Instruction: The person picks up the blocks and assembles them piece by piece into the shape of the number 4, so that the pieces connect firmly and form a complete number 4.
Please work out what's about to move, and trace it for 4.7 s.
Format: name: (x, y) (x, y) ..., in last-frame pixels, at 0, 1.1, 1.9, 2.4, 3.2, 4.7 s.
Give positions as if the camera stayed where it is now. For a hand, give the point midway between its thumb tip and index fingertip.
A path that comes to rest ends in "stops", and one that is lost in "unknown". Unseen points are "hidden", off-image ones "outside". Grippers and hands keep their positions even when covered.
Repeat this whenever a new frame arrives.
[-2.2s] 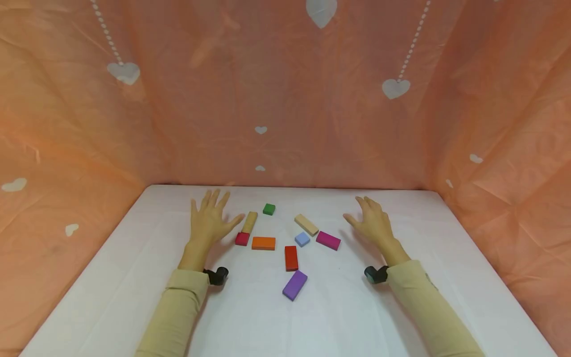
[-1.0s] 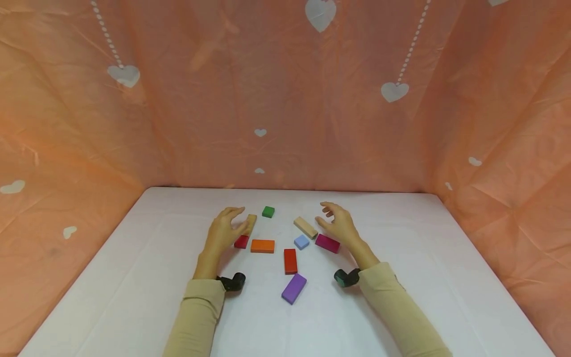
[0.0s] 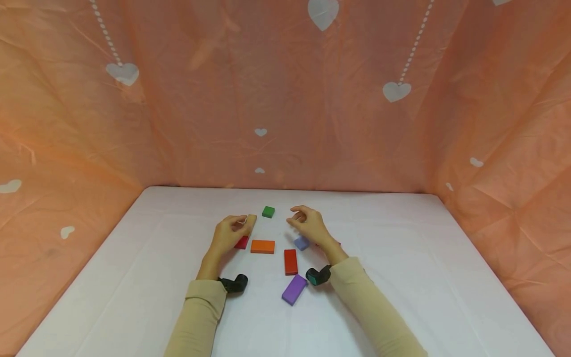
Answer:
right hand: (286, 216) (268, 216) stops

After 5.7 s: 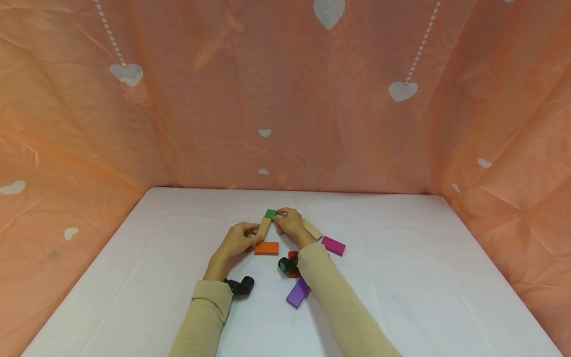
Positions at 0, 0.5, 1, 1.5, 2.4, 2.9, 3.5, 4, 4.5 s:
left hand: (259, 233) (259, 233) (260, 233) (258, 232) (248, 232) (244, 233) (243, 240) (240, 243) (241, 245)
right hand: (272, 215) (271, 215) (271, 215) (272, 214) (274, 222) (273, 234) (271, 246) stops

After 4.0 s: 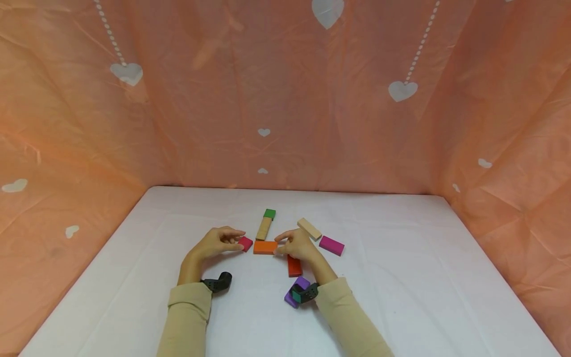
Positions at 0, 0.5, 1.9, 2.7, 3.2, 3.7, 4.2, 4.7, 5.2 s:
small crimson square block: (245, 244) (246, 244) (251, 245) (252, 245) (255, 246) stops

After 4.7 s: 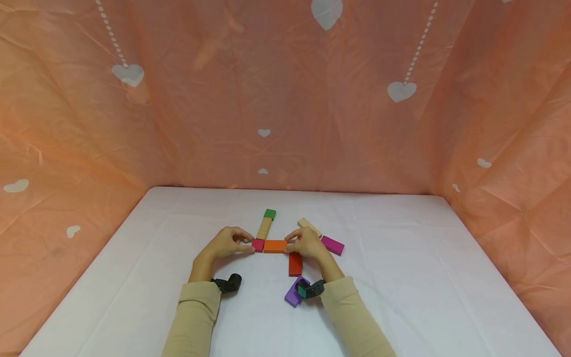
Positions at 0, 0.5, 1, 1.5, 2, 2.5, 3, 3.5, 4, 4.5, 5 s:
left hand: (249, 246) (250, 246) (254, 242) (260, 244) stops
right hand: (281, 246) (281, 247) (285, 243) (297, 242) (304, 241) (304, 243) (304, 243) (301, 242) (296, 243) (293, 247) (298, 247)

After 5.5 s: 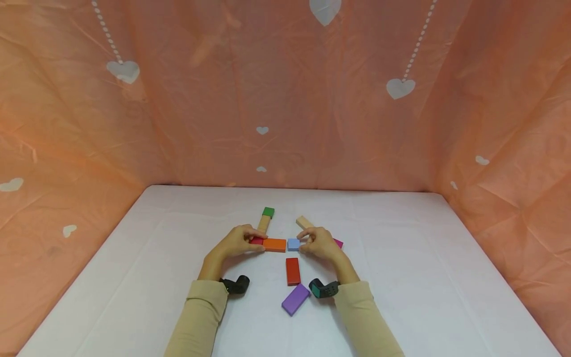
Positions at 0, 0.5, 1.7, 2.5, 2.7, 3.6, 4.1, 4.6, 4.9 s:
right hand: (296, 245) (295, 246) (295, 248) (293, 248) (293, 248) (310, 238) (320, 236) (329, 239) (331, 243)

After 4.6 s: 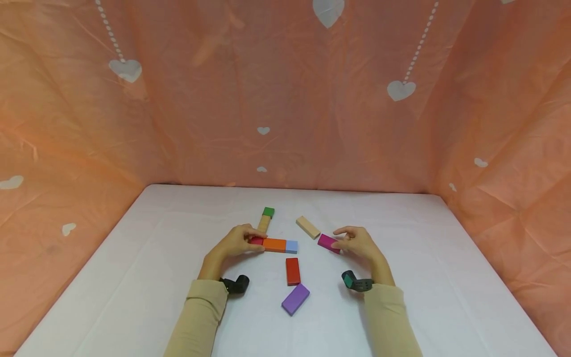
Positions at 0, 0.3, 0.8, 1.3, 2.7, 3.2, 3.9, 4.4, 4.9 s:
magenta rectangular block: (329, 243) (331, 243) (330, 244) (326, 245) (313, 246) (311, 248) stops
right hand: (329, 240) (331, 243) (331, 244) (328, 245) (318, 248) (316, 247) stops

